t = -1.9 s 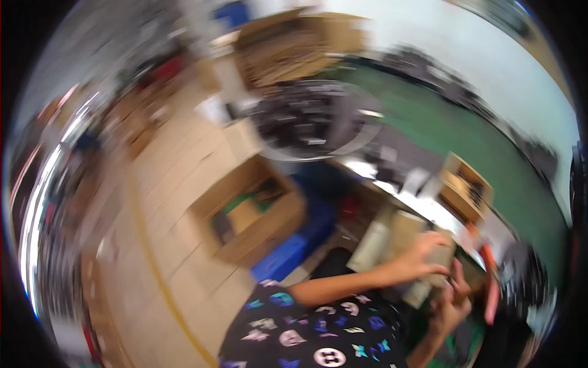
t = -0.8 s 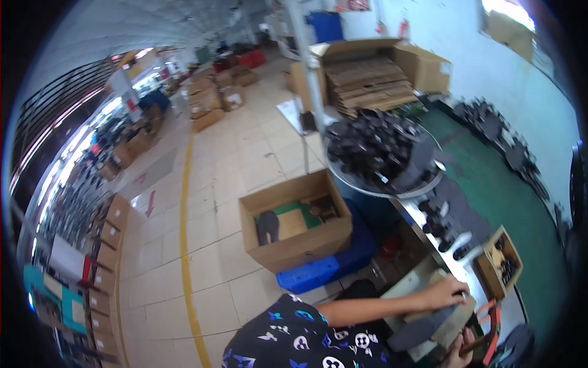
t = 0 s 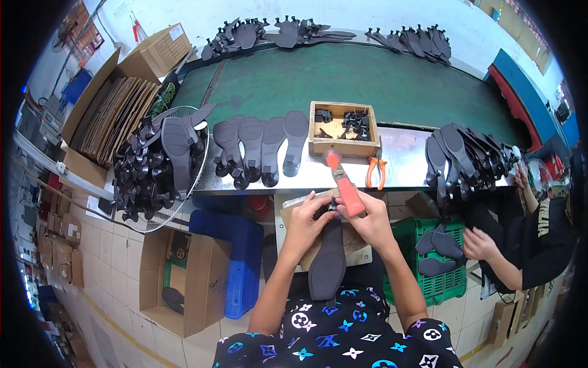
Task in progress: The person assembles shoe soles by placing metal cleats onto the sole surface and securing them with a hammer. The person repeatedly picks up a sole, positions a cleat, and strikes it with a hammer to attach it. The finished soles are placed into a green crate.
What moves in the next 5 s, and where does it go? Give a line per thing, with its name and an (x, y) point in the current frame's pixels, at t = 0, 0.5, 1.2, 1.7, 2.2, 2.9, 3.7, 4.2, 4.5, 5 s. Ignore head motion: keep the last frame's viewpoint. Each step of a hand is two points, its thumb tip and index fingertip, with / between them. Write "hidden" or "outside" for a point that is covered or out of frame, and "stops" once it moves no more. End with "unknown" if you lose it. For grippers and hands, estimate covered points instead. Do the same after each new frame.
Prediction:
red-headed hammer with wooden handle: (349, 195) (328, 197) (352, 224) (389, 239) (382, 223) (332, 237) (332, 237) (332, 237) (332, 237) (323, 265)
dark grey heeled shoe sole: (329, 253) (330, 250) (329, 252) (330, 248) (331, 253) (335, 336) (327, 295) (267, 145) stops
small black heel cleat: (333, 205) (331, 204) (328, 201) (333, 207) (333, 207) (353, 301) (336, 249) (287, 195) (268, 173) (268, 173)
left hand: (335, 212)/(332, 199) (336, 209)/(324, 205) (334, 209)/(334, 201) (336, 220)/(312, 182) (333, 218)/(331, 202) (352, 319)/(355, 318) (341, 259)/(343, 250) (265, 166)/(256, 162) (262, 244)/(260, 237) (269, 260)/(279, 260)
right hand: (342, 211)/(342, 198) (347, 213)/(340, 197) (355, 249)/(360, 236) (364, 252)/(371, 246) (378, 243)/(382, 229) (359, 309)/(346, 289) (377, 270)/(379, 249) (388, 217)/(385, 219) (370, 249)/(374, 243) (369, 238)/(362, 246)

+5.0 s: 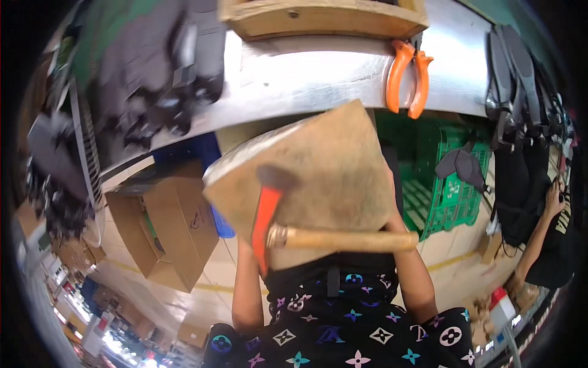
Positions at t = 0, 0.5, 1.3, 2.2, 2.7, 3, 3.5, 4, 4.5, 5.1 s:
red-headed hammer with wooden handle: (303, 238) (314, 195) (315, 221) (312, 217) (314, 277) stops
work stand with tan block top: (308, 184) (301, 166) (308, 185) (313, 186) (320, 234) stops
dark grey heeled shoe sole: hidden hidden hidden hidden hidden (567, 179) hidden hidden outside outside
dark grey heeled shoe sole: hidden hidden hidden hidden hidden (535, 97) (437, 343) (374, 342) (386, 287) (481, 83)
left hand: (237, 196)/(252, 186) (235, 186)/(258, 176) (293, 210)/(263, 183) (235, 166)/(239, 175) (204, 144)/(202, 126) (167, 213)/(121, 185) (334, 366)/(218, 360) (173, 356)/(148, 364) (100, 328)/(67, 307) (132, 341)/(115, 322)
right hand: (375, 161)/(364, 164) (370, 140)/(360, 139) (369, 157)/(360, 153) (361, 147)/(356, 144) (483, 113)/(495, 110) (534, 79)/(520, 71) outside (359, 270)/(424, 219) (392, 270)/(407, 215) (474, 105)/(488, 102)

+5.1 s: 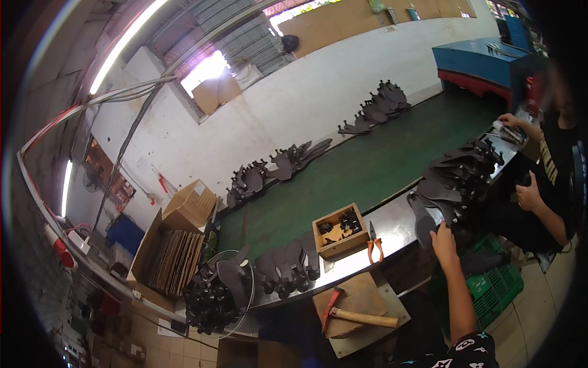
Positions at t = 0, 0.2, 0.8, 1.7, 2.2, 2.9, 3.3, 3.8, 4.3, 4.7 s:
red-headed hammer with wooden handle: (349, 316) (349, 316) (439, 298) (457, 322) (450, 321) (421, 259) (381, 282) (385, 289) (358, 270) (336, 272)
dark grey heeled shoe sole: (303, 328) (313, 328) (343, 323) (341, 315) (341, 315) (341, 315) (341, 315) (341, 315) (348, 320) (358, 320)
dark grey heeled shoe sole: (423, 221) (401, 225) stops
small black heel cleat: hidden hidden hidden hidden (340, 231) (342, 256) (352, 308) (356, 320) (347, 294) (340, 285)
left hand: outside outside (337, 297)/(316, 285) (337, 229)/(336, 224) (338, 238)/(337, 234) (341, 264)/(338, 263) (347, 325)/(346, 319) (351, 323)/(347, 318) (339, 294)/(325, 283) (346, 291)/(341, 285)
right hand: (433, 232)/(441, 221) (390, 275)/(396, 262) (436, 314)/(443, 320) (443, 341)/(447, 346) (440, 342)/(439, 343) (404, 290)/(402, 275) (358, 315)/(354, 307) (366, 327)/(364, 316) (356, 298)/(355, 290) (346, 286)/(346, 280)

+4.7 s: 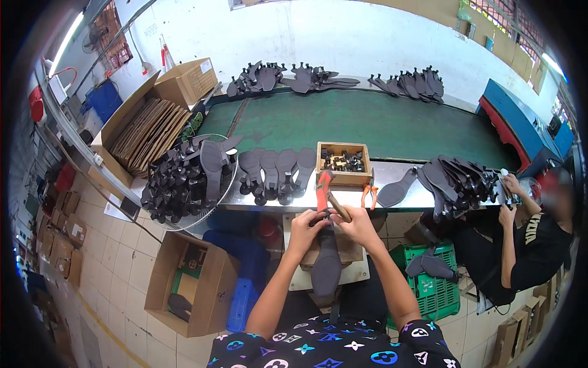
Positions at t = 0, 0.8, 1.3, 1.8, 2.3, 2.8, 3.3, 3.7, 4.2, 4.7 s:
red-headed hammer with wooden handle: (331, 199) (332, 203) (340, 224) (396, 257) (345, 227) (334, 226) (334, 238) stops
dark grey heeled shoe sole: (327, 258) (326, 259) (327, 260) (328, 259) (328, 260) (341, 303) (338, 321) (344, 346) (348, 351) (347, 346)
small black heel cleat: (326, 213) (325, 219) (325, 221) (327, 221) (327, 221) (351, 261) (359, 294) (377, 324) (383, 323) (383, 322)
left hand: (327, 223)/(324, 214) (325, 224)/(326, 215) (325, 224)/(328, 217) (331, 236)/(313, 203) (333, 238)/(322, 210) (349, 272)/(345, 273) (356, 308)/(364, 317) (369, 336)/(371, 344) (371, 336)/(375, 340) (370, 332)/(373, 336)
right hand: (332, 217)/(333, 211) (337, 223)/(336, 215) (342, 245)/(349, 245) (360, 258)/(362, 248) (349, 244)/(354, 243) (346, 241)/(349, 225) (364, 304)/(353, 291) (378, 332)/(374, 315) (386, 331)/(381, 314) (386, 328)/(380, 313)

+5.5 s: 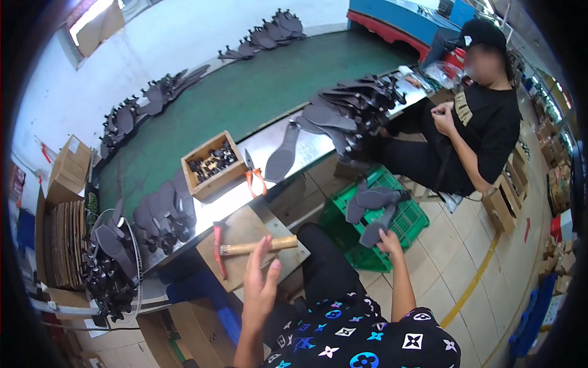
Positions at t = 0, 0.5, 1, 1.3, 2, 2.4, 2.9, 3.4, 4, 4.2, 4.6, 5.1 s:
red-headed hammer with wooden handle: (243, 248) (243, 248) (243, 248) (239, 248) (335, 221) (366, 213) (307, 190) (244, 196) (215, 202) (212, 214) (208, 228) (231, 233)
dark grey heeled shoe sole: (284, 154) (284, 154) (257, 170) (208, 274) (232, 255) (231, 257) (231, 257) (233, 252) (253, 264) stops
small black heel cleat: hidden hidden hidden hidden hidden hidden (220, 195) (224, 237) stops
left hand: (276, 262)/(265, 240) (250, 271)/(240, 255) (222, 276)/(212, 259) (197, 262)/(199, 255) (226, 247)/(201, 241) (201, 165)/(197, 167) (218, 198)/(213, 196) (229, 231)/(209, 223) (231, 231)/(223, 224) stops
right hand: (379, 228)/(380, 227) (287, 164)/(307, 151) (267, 179)/(265, 164) (255, 261)/(254, 229) (339, 251)/(341, 248) (348, 232)/(346, 232) (287, 222)/(283, 220) (238, 235)/(238, 229) (229, 224)/(228, 219) (231, 228)/(227, 222) (236, 227)/(228, 219) (256, 247)/(254, 237)

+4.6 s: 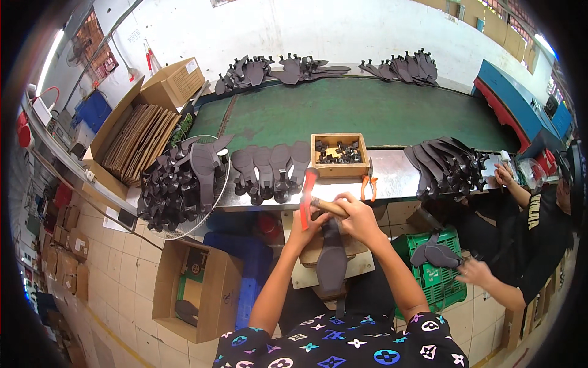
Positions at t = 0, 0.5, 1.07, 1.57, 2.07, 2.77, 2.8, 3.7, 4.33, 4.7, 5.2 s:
red-headed hammer with wooden handle: (316, 202) (343, 215) (425, 238) (354, 222) (329, 230) (340, 229) stops
dark grey heeled shoe sole: (332, 253) (330, 255) (331, 251) (333, 256) (345, 307) (361, 330) (361, 329) (360, 335) (353, 329) (352, 324) (270, 180)
small black heel cleat: (329, 212) (327, 212) (329, 213) (329, 213) (348, 265) (369, 287) (369, 287) (363, 293) (354, 287) (354, 282) (249, 222)
left hand: (328, 215)/(325, 206) (328, 217)/(327, 207) (334, 229)/(323, 204) (336, 232)/(327, 209) (352, 283)/(347, 287) (369, 312)/(377, 319) (369, 311)/(377, 320) (362, 320)/(375, 308) (353, 304)/(362, 312) (352, 296)/(361, 304) (248, 228)/(258, 220)
right hand: (338, 215)/(336, 204) (353, 238)/(356, 229) (378, 248)/(384, 235) (359, 243)/(362, 239) (349, 239)/(345, 222) (388, 287)/(356, 298) (389, 284)/(357, 298) (371, 311)/(347, 294) (365, 288)/(339, 288) (371, 275)/(344, 269) (456, 330)/(409, 356)

